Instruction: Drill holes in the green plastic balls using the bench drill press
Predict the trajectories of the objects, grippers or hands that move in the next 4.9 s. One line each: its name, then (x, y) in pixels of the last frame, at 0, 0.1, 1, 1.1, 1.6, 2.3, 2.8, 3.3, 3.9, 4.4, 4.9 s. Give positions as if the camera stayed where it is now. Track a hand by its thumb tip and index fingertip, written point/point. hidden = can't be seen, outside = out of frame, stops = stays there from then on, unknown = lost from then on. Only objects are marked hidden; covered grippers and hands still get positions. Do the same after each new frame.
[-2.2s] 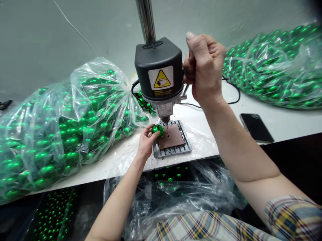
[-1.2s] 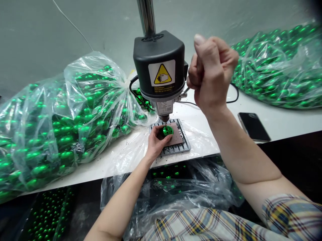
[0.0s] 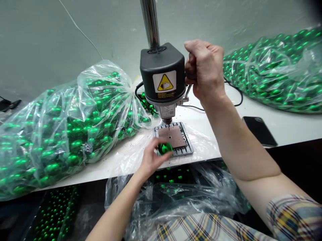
shiny green plastic ball: (165, 148) (166, 187) hidden hidden hidden hidden hidden hidden hidden hidden hidden
shiny green plastic ball: hidden hidden (140, 112) (137, 116) (160, 132) (170, 135) (171, 134) (171, 134) (170, 154) hidden hidden
drill press feed lever: (189, 88) (189, 89) (188, 88) (188, 88) (189, 89) (190, 89) (189, 101) (189, 106) (189, 88) stops
left hand: (173, 153)/(168, 146) (175, 193)/(175, 179) (140, 109)/(140, 106) (132, 112)/(133, 109) (163, 130)/(159, 126) (174, 139)/(169, 128) (175, 140)/(168, 129) (175, 140)/(168, 129) (176, 164)/(173, 151) (151, 116)/(154, 114) unknown
right hand: (184, 43)/(196, 59) (184, 44)/(195, 62) (184, 32)/(194, 64) (183, 31)/(194, 63) (184, 29)/(195, 63) (187, 26)/(198, 63) (201, 79)/(205, 107) (199, 113)/(207, 128) (182, 41)/(195, 61) (184, 31)/(196, 63) (184, 30)/(195, 64)

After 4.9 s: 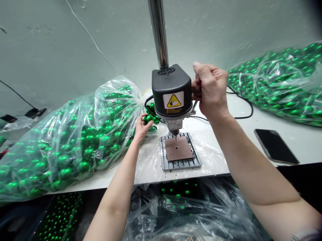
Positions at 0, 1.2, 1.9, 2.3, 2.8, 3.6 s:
shiny green plastic ball: hidden (168, 141) (176, 144) stops
drill press feed lever: (195, 103) (197, 104) (197, 104) (197, 105) (196, 105) (197, 117)
right hand: (192, 56)/(202, 83) (194, 55)/(204, 79) (199, 49)/(205, 80) (198, 54)/(204, 80) (194, 60)/(205, 81) (208, 110)/(218, 128)

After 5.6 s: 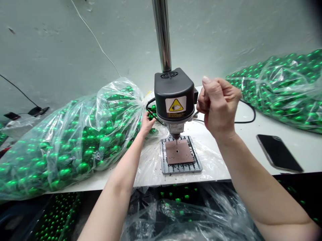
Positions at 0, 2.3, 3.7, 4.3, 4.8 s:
shiny green plastic ball: (151, 116) (179, 147) hidden hidden hidden
shiny green plastic ball: (153, 131) (153, 131) hidden (154, 135) (164, 147)
drill press feed lever: (198, 111) (199, 122) (196, 110) (197, 111) (198, 112)
left hand: (156, 116)/(151, 112) (183, 154)/(176, 143) (159, 130)/(162, 127) (148, 131)/(151, 128) (164, 145)/(163, 143)
right hand: (201, 78)/(211, 104) (208, 133)/(217, 146) (200, 65)/(208, 94) (201, 64)/(208, 93) (206, 62)/(210, 92)

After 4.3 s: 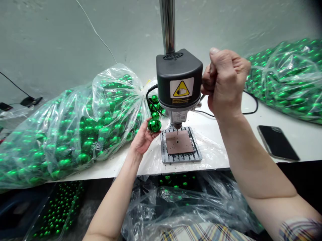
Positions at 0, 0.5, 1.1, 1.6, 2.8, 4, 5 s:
shiny green plastic ball: (154, 125) (166, 138) (178, 135) (180, 138) (180, 139) hidden hidden
shiny green plastic ball: hidden (159, 117) (159, 117) (159, 117) (159, 117) (157, 125) (180, 139)
left hand: (148, 121)/(151, 118) (165, 136)/(164, 133) (180, 139)/(170, 134) (183, 144)/(176, 134) (182, 144)/(175, 134) (159, 126)/(153, 120) (182, 143)/(177, 132)
right hand: (214, 37)/(217, 75) (221, 31)/(219, 75) (231, 27)/(220, 73) (231, 33)/(223, 78) (222, 54)/(220, 91) (222, 42)/(219, 83) (241, 38)/(225, 81)

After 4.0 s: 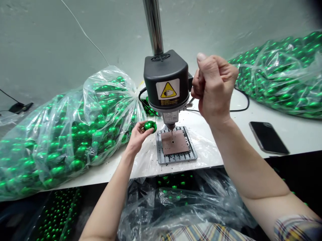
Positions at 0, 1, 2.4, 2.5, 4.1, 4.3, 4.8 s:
shiny green plastic ball: (150, 127) (174, 139) (174, 139) (174, 139) hidden hidden hidden
shiny green plastic ball: hidden hidden hidden hidden hidden (142, 127) (167, 138)
drill press feed lever: (192, 99) (195, 101) (193, 111) (194, 111) (190, 97) (191, 99) (194, 99)
left hand: (153, 128)/(148, 122) (178, 143)/(172, 133) stops
right hand: (202, 44)/(205, 84) (218, 40)/(210, 82) (203, 119)/(213, 133) (202, 121)/(213, 134) (194, 53)/(204, 83) (193, 53)/(204, 83) (208, 37)/(207, 77)

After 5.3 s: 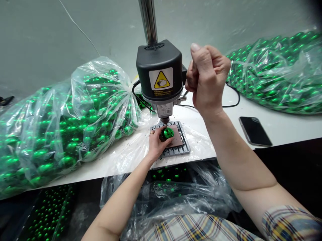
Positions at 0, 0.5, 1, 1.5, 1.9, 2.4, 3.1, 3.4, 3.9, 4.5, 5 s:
shiny green plastic ball: (168, 134) (168, 133) (168, 133) (169, 133) (155, 202) hidden hidden hidden hidden hidden hidden
shiny green plastic ball: hidden hidden hidden hidden hidden hidden (156, 133) (163, 133) (168, 134) stops
drill press feed lever: (186, 92) (186, 99) (187, 104) (187, 103) (185, 91) (183, 90) (184, 92) (186, 92) (185, 92) (185, 99) (186, 105)
left hand: (172, 138)/(166, 127) (172, 138)/(166, 127) (173, 138)/(166, 126) (173, 138)/(166, 126) (155, 159)/(156, 155) (159, 107)/(158, 103) (159, 132)/(155, 130) (168, 135)/(161, 128) (171, 139)/(166, 128) stops
right hand: (203, 27)/(202, 73) (197, 68)/(203, 99) (196, 108)/(205, 124) (198, 103)/(204, 120) (192, 36)/(199, 75) (191, 46)/(198, 76) (199, 30)/(201, 74) (208, 28)/(201, 72) (204, 27)/(201, 71) (196, 75)/(204, 103) (195, 114)/(204, 128)

